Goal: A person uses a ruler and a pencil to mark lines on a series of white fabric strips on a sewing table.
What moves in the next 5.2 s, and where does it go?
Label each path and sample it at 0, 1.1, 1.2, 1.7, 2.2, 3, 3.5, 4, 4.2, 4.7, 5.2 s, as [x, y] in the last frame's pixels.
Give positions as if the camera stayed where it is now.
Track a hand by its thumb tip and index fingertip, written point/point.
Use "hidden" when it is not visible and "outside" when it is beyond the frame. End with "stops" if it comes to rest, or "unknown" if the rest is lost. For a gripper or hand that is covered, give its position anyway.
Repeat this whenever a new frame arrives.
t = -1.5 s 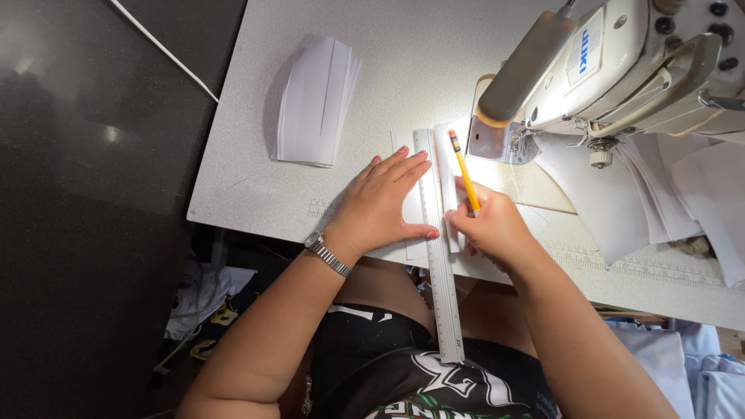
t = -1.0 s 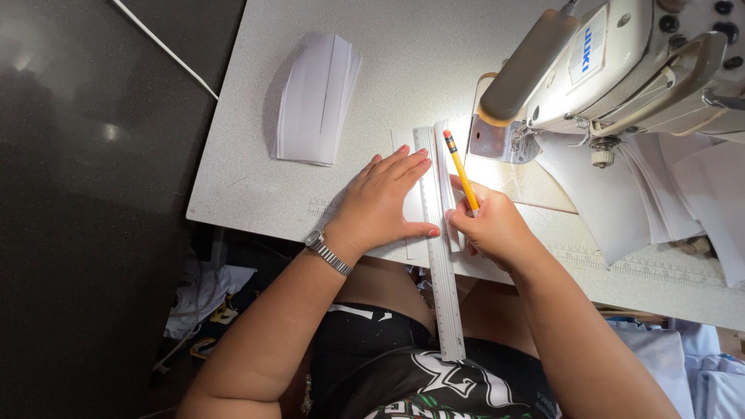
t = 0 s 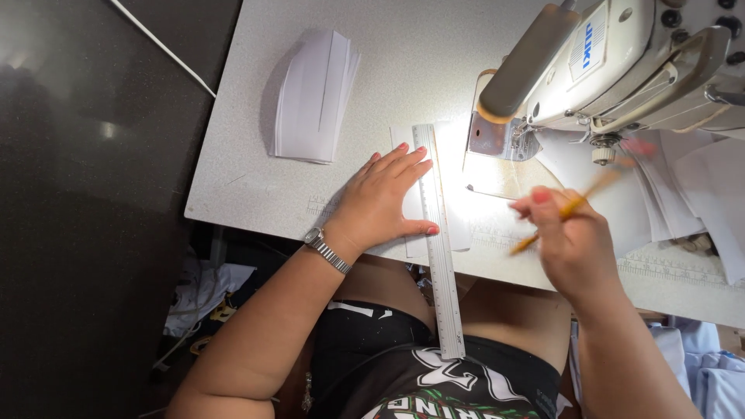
yellow pencil: [576, 203] [516, 266] [516, 266] [503, 277] [491, 216] [479, 176] [474, 160] [475, 166] [474, 158] [496, 175] [488, 137]
right hand: [542, 190]/[512, 211] [466, 246]/[475, 239] [467, 246]/[475, 239] [457, 250]/[469, 247] [455, 195]/[462, 196] [449, 160]/[453, 165] [443, 143]/[447, 150] [446, 142]/[450, 151] [447, 137]/[449, 147] [457, 171]/[463, 178] [453, 135]/[458, 134]

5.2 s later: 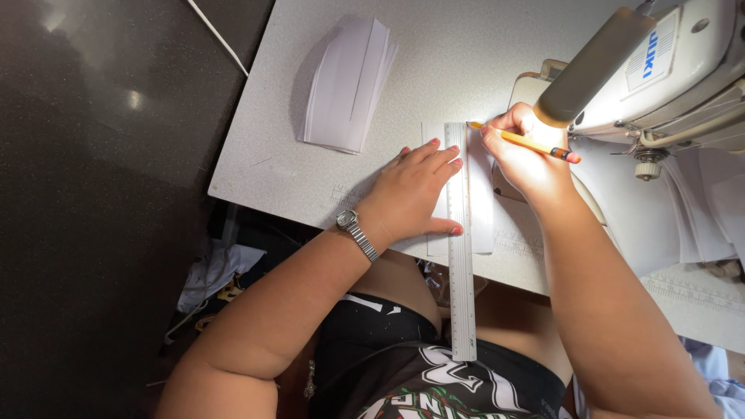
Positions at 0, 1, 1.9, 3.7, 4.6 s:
metal ruler: [460, 242] [461, 241] [470, 234] hidden [533, 245]
yellow pencil: [524, 141] [543, 236] [465, 303] hidden [561, 322]
white fabric strip: [456, 189] [456, 188] [460, 195] [362, 64] [362, 64]
white fabric strip: [637, 209] [637, 209] [637, 209] [584, 277] [463, 199]
left hand: [461, 233]/[456, 168] [457, 231]/[456, 168] [463, 223]/[465, 150] [542, 274]/[570, 280] [451, 216]/[457, 181]
right hand: [488, 136]/[492, 135] [492, 228]/[502, 230] [474, 321]/[490, 251] outside [536, 332]/[556, 263]

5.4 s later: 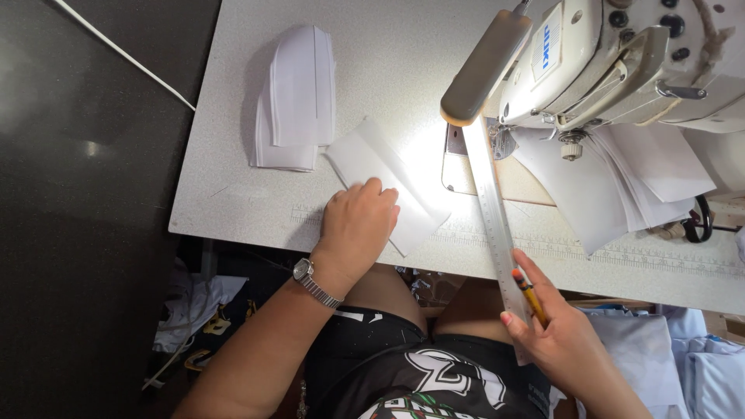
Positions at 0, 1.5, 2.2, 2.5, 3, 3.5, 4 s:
metal ruler: [496, 233] [414, 241] [418, 250] stops
yellow pencil: [532, 299] [433, 300] [458, 165] [453, 166] [455, 166] [460, 170] [434, 176]
white fabric strip: [385, 186] [412, 204] [410, 197] [408, 197] [406, 198] stops
left hand: [392, 208]/[382, 214] [405, 210]/[397, 175] [412, 222]/[402, 177] [412, 222]/[401, 175] [415, 233]/[400, 176] [416, 239]/[399, 177] [418, 241]/[400, 179]
right hand: [505, 317]/[518, 250] [431, 315]/[432, 255] [434, 203]/[441, 185] [432, 204]/[438, 185] [434, 205]/[440, 187] [438, 212]/[440, 188] [426, 216]/[422, 191]

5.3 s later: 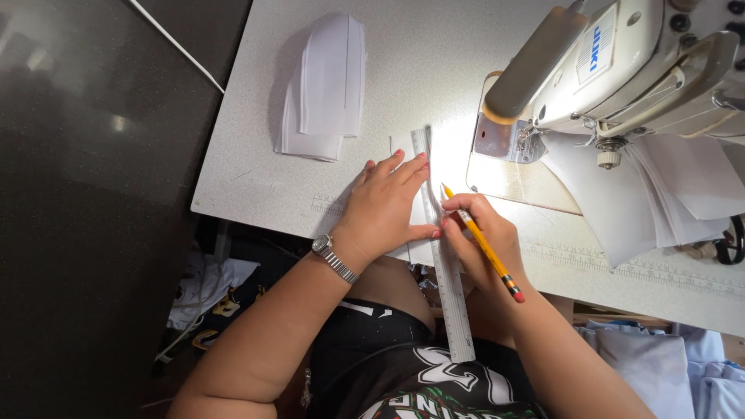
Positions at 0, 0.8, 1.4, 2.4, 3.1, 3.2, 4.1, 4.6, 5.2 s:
yellow pencil: [483, 243] [517, 288] [512, 285] [495, 185] [493, 164] [502, 176] [486, 164] [502, 181] [491, 270]
right hand: [449, 220]/[447, 205] [472, 256]/[470, 242] [469, 255]/[465, 243] [454, 169]/[453, 172] [452, 159]/[450, 157] [459, 166]/[455, 169] [452, 142]/[448, 137] [460, 165]/[458, 173] [501, 278]/[472, 220]

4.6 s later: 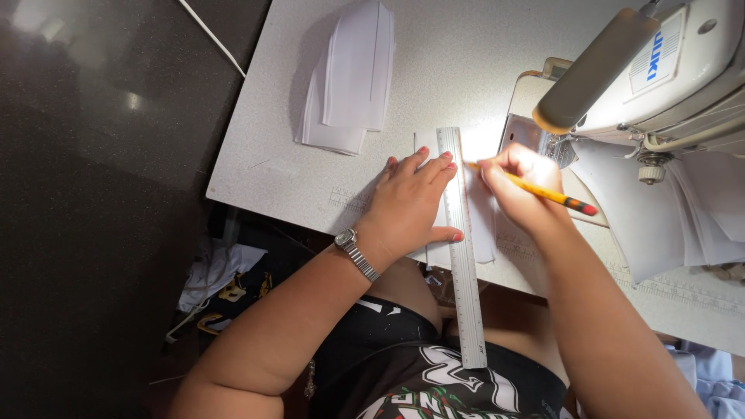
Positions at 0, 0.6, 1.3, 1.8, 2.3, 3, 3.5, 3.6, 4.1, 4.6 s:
metal ruler: [462, 248] [465, 252] [596, 315] [726, 353] [529, 275] [450, 248] [464, 251] [465, 248] [470, 250] [473, 248]
yellow pencil: [531, 187] [512, 279] [658, 415] [617, 378] [579, 344] [526, 176] [524, 170] [524, 165] stops
white fabric strip: [455, 197] [459, 199] [373, 73] [351, 82] stops
white fabric strip: [641, 213] [641, 213] [641, 213] [639, 226] [482, 223] [467, 187] stops
left hand: [462, 237]/[450, 171] [463, 235]/[451, 162] [368, 76]/[363, 43] [619, 220]/[637, 231] [448, 235]/[457, 227] [453, 222]/[460, 175] [462, 223]/[459, 164] [463, 222]/[460, 162] [469, 222]/[464, 161] [470, 222]/[465, 161]
right hand: [487, 168]/[484, 175] [523, 288]/[496, 226] outside/[626, 343] outside [538, 366]/[551, 295] [489, 202]/[502, 194] [488, 195]/[497, 184] [489, 195]/[498, 173] [489, 194]/[497, 164] [491, 195]/[496, 163]

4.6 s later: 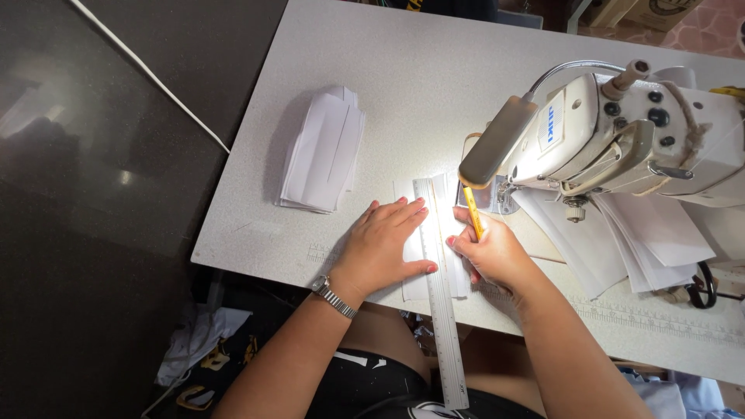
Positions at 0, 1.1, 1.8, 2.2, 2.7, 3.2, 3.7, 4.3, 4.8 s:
yellow pencil: [474, 213] [457, 213] [513, 223] [538, 286] [486, 265] [494, 267] [507, 326] [504, 329] [500, 324]
left hand: [434, 268]/[424, 213] [435, 283]/[424, 213] stops
right hand: [451, 242]/[454, 213] [440, 253]/[442, 225] [497, 243]/[482, 241] [503, 246]/[493, 245] [441, 245]/[456, 226] [460, 239]/[468, 227] [460, 294]/[466, 286] [457, 296]/[461, 292] [454, 288]/[455, 289]

